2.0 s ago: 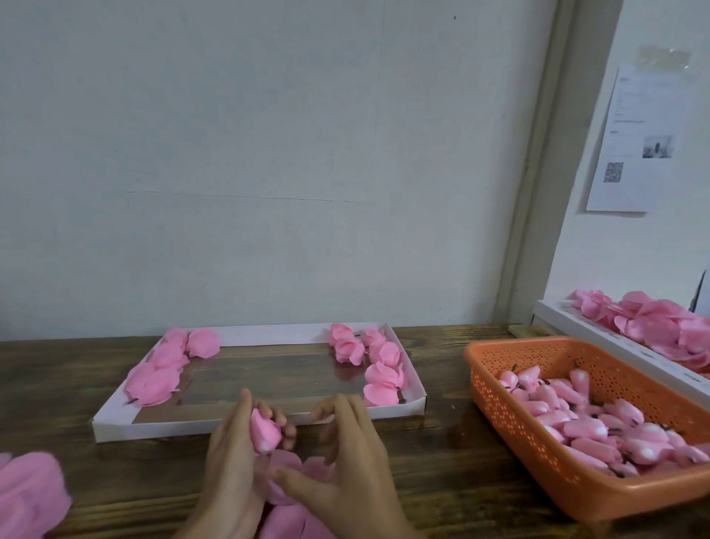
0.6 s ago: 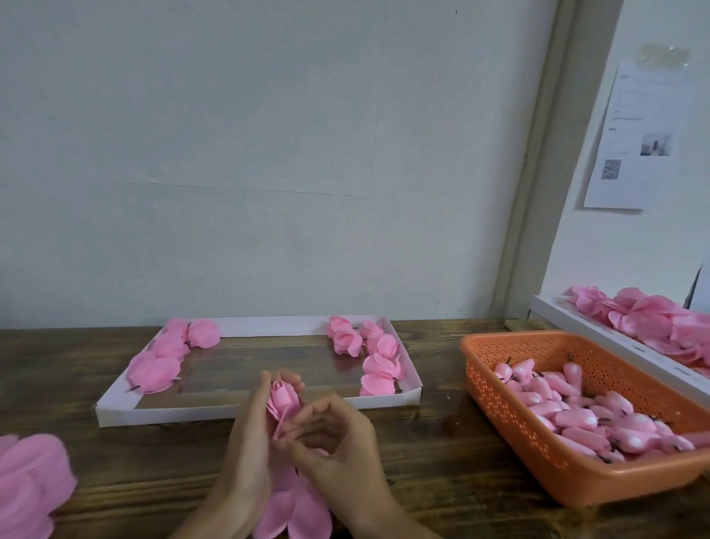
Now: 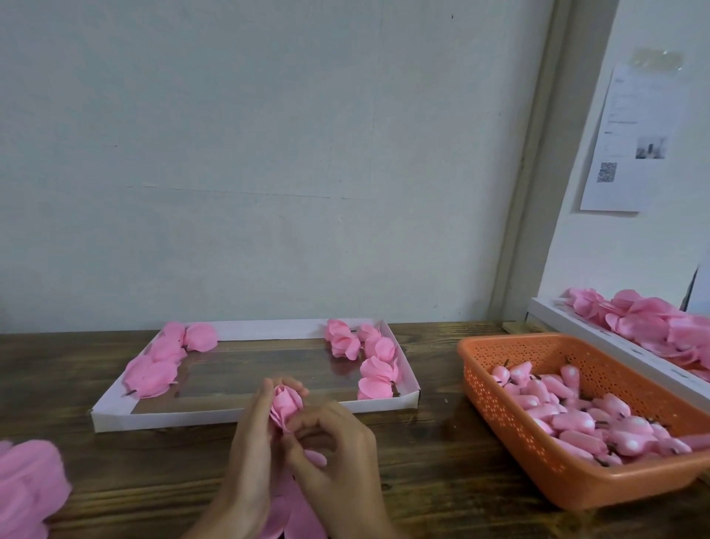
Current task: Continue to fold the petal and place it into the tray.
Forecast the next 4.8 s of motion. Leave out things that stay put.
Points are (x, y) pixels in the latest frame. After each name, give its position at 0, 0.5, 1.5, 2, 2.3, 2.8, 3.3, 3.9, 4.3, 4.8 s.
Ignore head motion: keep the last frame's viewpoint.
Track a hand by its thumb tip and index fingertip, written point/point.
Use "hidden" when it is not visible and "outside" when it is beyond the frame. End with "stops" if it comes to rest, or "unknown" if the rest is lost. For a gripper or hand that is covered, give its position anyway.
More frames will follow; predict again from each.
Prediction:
pink folded rose: (285, 407) (290, 407) (292, 413) (295, 414) (301, 414) (304, 417) (310, 419) (307, 416) (323, 398) (328, 390)
left hand: (274, 380)/(307, 397) (306, 389)/(307, 406) (291, 426)/(321, 389) (296, 409)/(322, 391) (318, 420)/(340, 405) (298, 449)/(303, 379) (306, 443)/(320, 401) (312, 434)/(302, 360) (298, 455)/(308, 383) (322, 428)/(321, 398)
right hand: (295, 438)/(290, 430) (297, 417)/(289, 415) (307, 430)/(289, 408) (299, 426)/(299, 417) (298, 425)/(308, 402) (308, 423)/(301, 401) (311, 427)/(312, 394) (305, 418)/(299, 397) (326, 391)/(315, 392) (337, 379)/(318, 384)

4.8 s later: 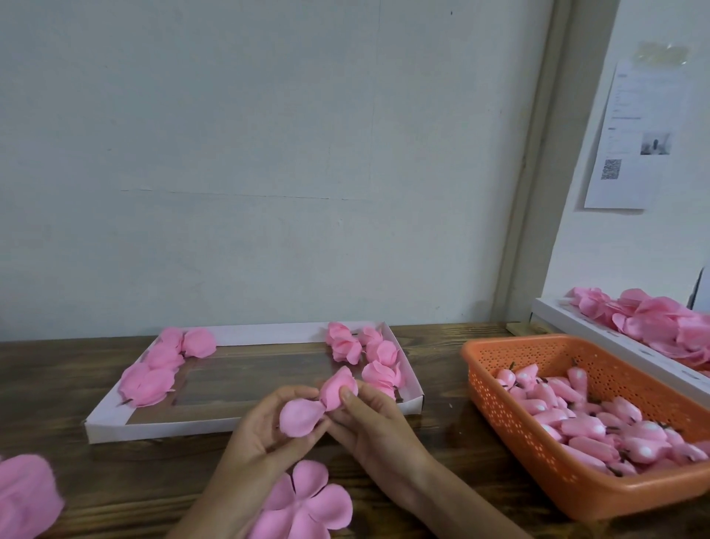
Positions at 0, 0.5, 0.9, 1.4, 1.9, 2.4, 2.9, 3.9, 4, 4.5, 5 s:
pink folded rose: (328, 398) (318, 406) (307, 420) (302, 425) (291, 421) (303, 414) (305, 420) (297, 449) (295, 444) (267, 426) (266, 431)
left hand: (323, 438)/(322, 407) (301, 422)/(308, 408) (305, 425)/(296, 420) (307, 430)/(299, 427) (302, 421)/(297, 420) (305, 413)/(311, 401) (302, 415)/(274, 359) (316, 486)/(315, 422) (323, 474)/(314, 421) (311, 411)/(313, 411) (305, 429)/(316, 444)
right hand: (338, 387)/(318, 392) (323, 404)/(304, 402) (309, 416)/(290, 415) (309, 423)/(322, 415) (298, 425)/(300, 430) (298, 434)/(311, 426) (299, 436)/(300, 402) (297, 461)/(290, 418) (303, 454)/(292, 409) (278, 460)/(290, 427) (269, 446)/(255, 446)

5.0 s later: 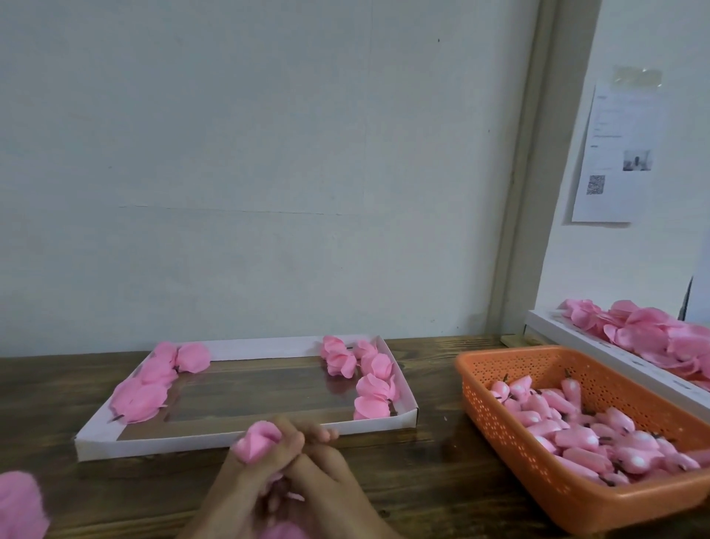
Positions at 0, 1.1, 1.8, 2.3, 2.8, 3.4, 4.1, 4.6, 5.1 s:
pink folded rose: (257, 443) (249, 445) (251, 443) (249, 444) (246, 443) (260, 448) (258, 454) (266, 449) (335, 362)
left hand: (297, 442)/(308, 457) (289, 411)/(280, 456) (288, 411)/(275, 464) (291, 412)/(272, 462) (286, 415)/(288, 453) (273, 434)/(278, 459) (282, 438)/(277, 463) (253, 396)/(270, 449) (308, 452)/(292, 445)
right hand: (260, 458)/(246, 459) (264, 469)/(271, 442) (264, 460)/(252, 434) (292, 408)/(295, 388) (289, 502)/(285, 452) (276, 472)/(259, 426) (278, 471)/(247, 440) (268, 482)/(268, 449) (345, 362)/(347, 350)

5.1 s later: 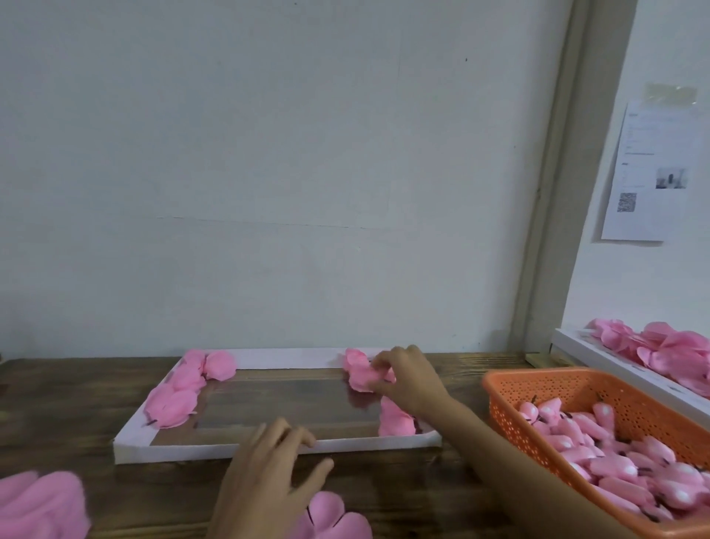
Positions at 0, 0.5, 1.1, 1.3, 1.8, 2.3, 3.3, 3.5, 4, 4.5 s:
pink folded rose: (365, 378) (369, 390) stops
pink five-lobed petal sheet: (325, 525) (323, 521) (308, 485) (295, 505) (298, 499) (323, 456) (312, 447) (318, 453) (325, 457) (328, 457)
pink foam bud: hidden hidden hidden (563, 416) (505, 317) (349, 416) (351, 423) (363, 407) (343, 428) (338, 434)
left hand: (337, 467)/(319, 458) (344, 495)/(333, 484) (312, 436)/(297, 449) (314, 441)/(302, 455) (317, 440)/(305, 458) (317, 433)/(293, 440) (311, 436)/(304, 439) (320, 443)/(310, 437) (315, 442)/(317, 431) (321, 449)/(309, 407)
right hand: (370, 377)/(372, 364) (383, 382)/(381, 370) (568, 455)/(576, 434) (561, 455)/(554, 433) (480, 317)/(487, 299) (337, 424)/(344, 403) (347, 429)/(347, 409) (357, 408)/(359, 402) (337, 432)/(345, 423) (336, 446)/(341, 430)

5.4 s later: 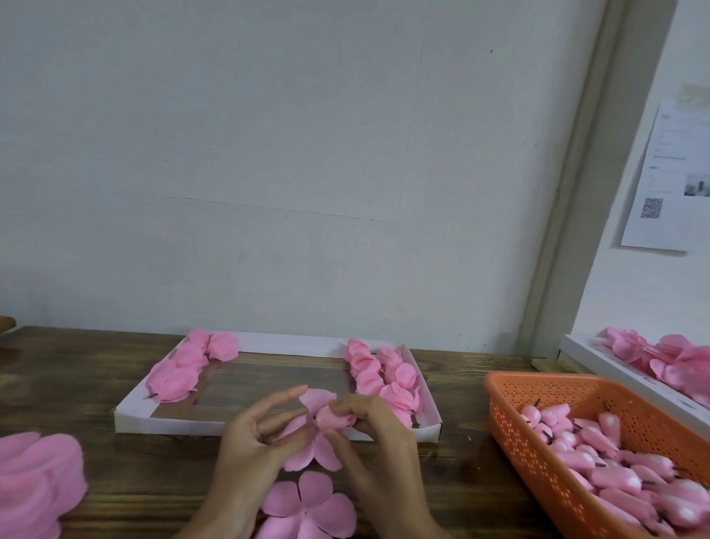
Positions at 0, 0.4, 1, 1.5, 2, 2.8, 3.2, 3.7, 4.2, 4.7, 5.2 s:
pink five-lobed petal sheet: (312, 435) (314, 437) (318, 451) (313, 440) (315, 444) (323, 440) (329, 437) (313, 441) (322, 444) (318, 447) (327, 442)
pink foam bud: (334, 418) (331, 425) (331, 416) (335, 414) (324, 431) (327, 425) (345, 409) (326, 429) (330, 426) (333, 433) (341, 424)
left hand: (315, 437)/(308, 392) (326, 450)/(319, 391) (324, 448)/(325, 415) (315, 432)/(304, 408) (317, 430)/(316, 417) (327, 433)/(329, 423) (322, 441)/(328, 420) (309, 425)/(308, 418) (310, 416)/(321, 418) (305, 417)/(312, 415) (318, 425)/(323, 415)
right hand: (332, 431)/(335, 411) (323, 438)/(339, 396) (323, 432)/(328, 412) (328, 423)/(329, 404) (314, 443)/(316, 427) (318, 440)/(322, 417) (334, 432)/(341, 410) (314, 446)/(323, 417) (312, 446)/(326, 427) (321, 442)/(324, 427) (325, 435)/(333, 423)

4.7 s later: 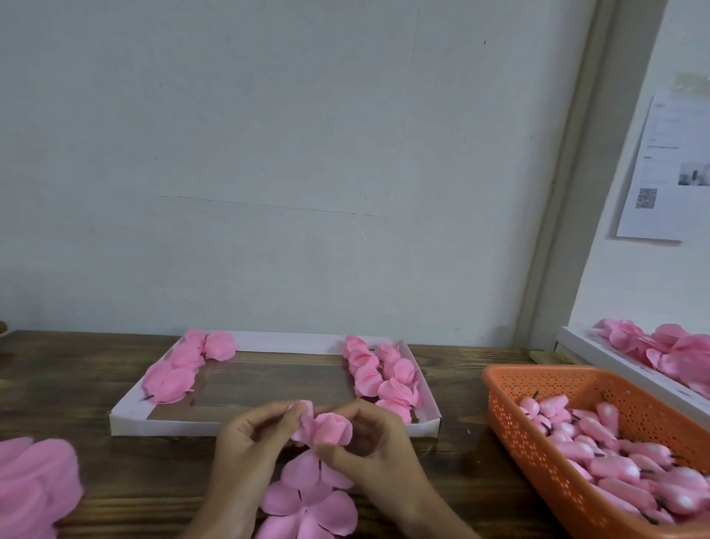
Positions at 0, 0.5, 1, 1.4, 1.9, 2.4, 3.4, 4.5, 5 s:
pink five-lobed petal sheet: (317, 445) (326, 440) (316, 448) (327, 447) (317, 437) (321, 439) (316, 426) (316, 426) (340, 408)
pink foam bud: (332, 430) (340, 421) (323, 436) (334, 428) (324, 417) (328, 419) (336, 418) (323, 414) (347, 399)
left hand: (304, 415)/(310, 413) (317, 423)/(321, 413) (311, 418)/(315, 415) (343, 444)/(328, 414) (323, 424)/(323, 409) (319, 431)/(320, 412) (305, 418)/(305, 414) (322, 423)/(327, 409) (325, 443)/(326, 417)
right hand: (320, 440)/(322, 425) (324, 433)/(331, 420) (316, 441)/(316, 428) (320, 438)/(333, 425) (316, 431)/(330, 418) (322, 438)/(334, 401) (327, 430)/(326, 405) (320, 426)/(313, 402) (340, 412)/(339, 390)

